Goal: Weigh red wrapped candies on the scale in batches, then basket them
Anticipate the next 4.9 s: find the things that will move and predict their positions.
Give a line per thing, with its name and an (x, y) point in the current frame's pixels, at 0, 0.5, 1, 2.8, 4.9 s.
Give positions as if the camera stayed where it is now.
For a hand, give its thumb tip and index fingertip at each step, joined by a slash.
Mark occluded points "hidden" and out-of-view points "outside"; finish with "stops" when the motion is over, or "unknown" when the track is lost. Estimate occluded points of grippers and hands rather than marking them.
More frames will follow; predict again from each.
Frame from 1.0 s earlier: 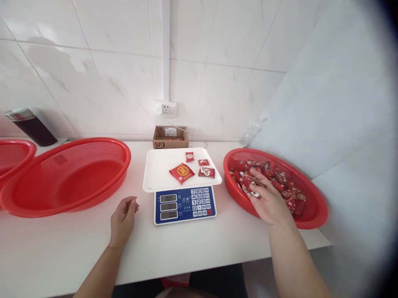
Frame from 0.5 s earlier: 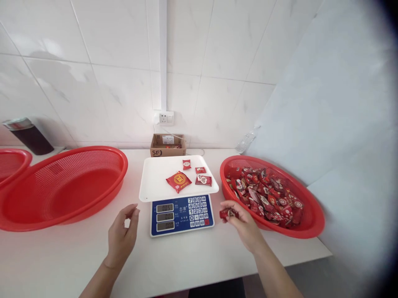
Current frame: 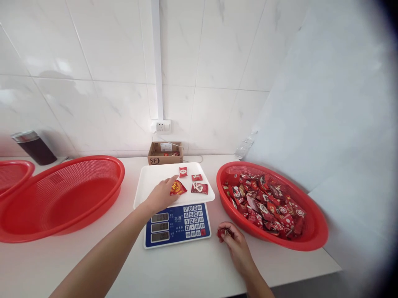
large red packet with gold emblem: (177, 188) (89, 196) stops
bunch of three red and white candies: (196, 182) (196, 182) (200, 185) (89, 199) (89, 199)
small dark red candy with white logo: (223, 233) (221, 232) (219, 232) (176, 186) (176, 186)
left hand: (179, 194)/(179, 175) (164, 179)/(159, 166) (204, 190)/(200, 182) (126, 214)/(127, 210) unknown
right hand: (221, 233)/(220, 228) (220, 232)/(218, 227) (220, 233)/(218, 228) (237, 199)/(233, 187) (241, 184)/(242, 182)

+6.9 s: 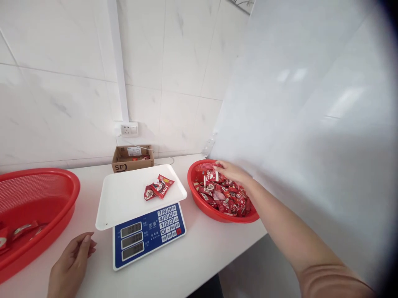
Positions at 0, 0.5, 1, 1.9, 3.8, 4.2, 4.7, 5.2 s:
tiny red wrapped candy: hidden hidden hidden (155, 183) (139, 203) stops
red packet with white lettering: hidden hidden hidden hidden (230, 196) (220, 183) (166, 190) (160, 193)
right hand: (212, 167)/(212, 168) (224, 190)/(223, 190) (211, 187)/(209, 188) (150, 190)/(146, 180) (231, 191)/(230, 191) (224, 179)/(222, 180) (173, 185)/(172, 183) (193, 210)/(191, 205)

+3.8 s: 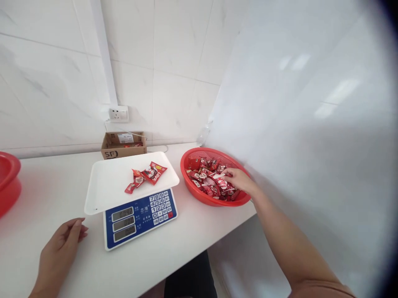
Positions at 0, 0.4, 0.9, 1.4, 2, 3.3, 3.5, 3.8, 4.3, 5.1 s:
red and yellow LOVE candy packet: (154, 172) (154, 172) (154, 172) (154, 172) (154, 172) (143, 159) (101, 144) outside outside outside
tiny red wrapped candy: (130, 189) (130, 189) (130, 189) (130, 189) (130, 189) (130, 189) (130, 189) (130, 189) (107, 195) hidden
red packet with white lettering: (221, 182) (212, 170) (158, 176) (152, 180) (152, 180) (138, 163) (93, 150) outside hidden hidden
right hand: (223, 177)/(221, 177) (216, 166)/(214, 167) (165, 172)/(164, 170) (184, 196)/(183, 191) (181, 203)/(181, 201) (178, 206)/(177, 204) (178, 206)/(177, 204) (178, 207)/(176, 204) (178, 207)/(176, 205) (203, 189)/(199, 183)

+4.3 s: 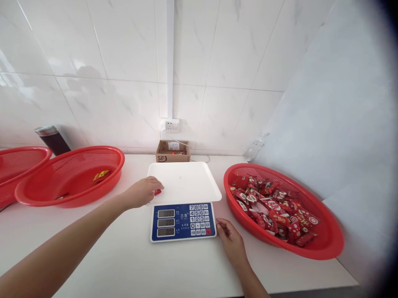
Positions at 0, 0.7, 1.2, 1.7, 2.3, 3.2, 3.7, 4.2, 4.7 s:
dark red square candy: hidden hidden hidden (241, 192) (208, 177) (173, 177) stops
red and white square candy: hidden hidden hidden hidden (217, 167) (189, 177) stops
right hand: (217, 224)/(215, 220) (254, 214)/(248, 204) (266, 209)/(256, 193) (243, 202)/(242, 187) (210, 166)/(210, 163) (248, 201)/(242, 199) (263, 215)/(252, 195) (262, 205)/(254, 198) (276, 186)/(272, 183)

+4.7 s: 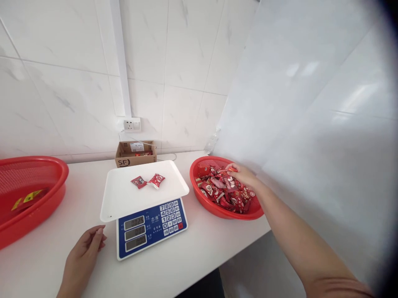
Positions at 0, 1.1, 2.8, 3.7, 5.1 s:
wide red packet with dark lettering: (232, 169) (152, 190) stops
small orange-red candy: hidden hidden hidden (229, 185) (131, 193)
right hand: (228, 172)/(226, 171) (153, 182)/(148, 175) (231, 194)/(226, 194) (230, 183)/(229, 181) (192, 218)/(191, 215)

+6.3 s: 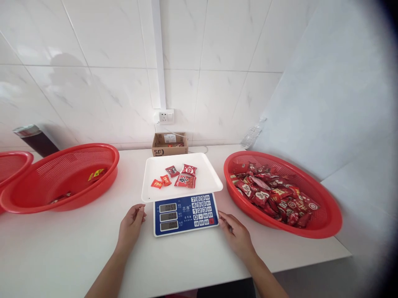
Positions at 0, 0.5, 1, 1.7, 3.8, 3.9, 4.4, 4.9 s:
small orange-red candy: (166, 180) (166, 180) (166, 180) (166, 180) (166, 180) (166, 180) (166, 180) (150, 169)
red plastic basket: (12, 168) (12, 168) (12, 168) (12, 168) hidden (43, 182) (74, 190) (74, 190)
left hand: (145, 207)/(145, 207) (121, 198)/(120, 195) (129, 188)/(128, 186) (132, 215)/(132, 212) unknown

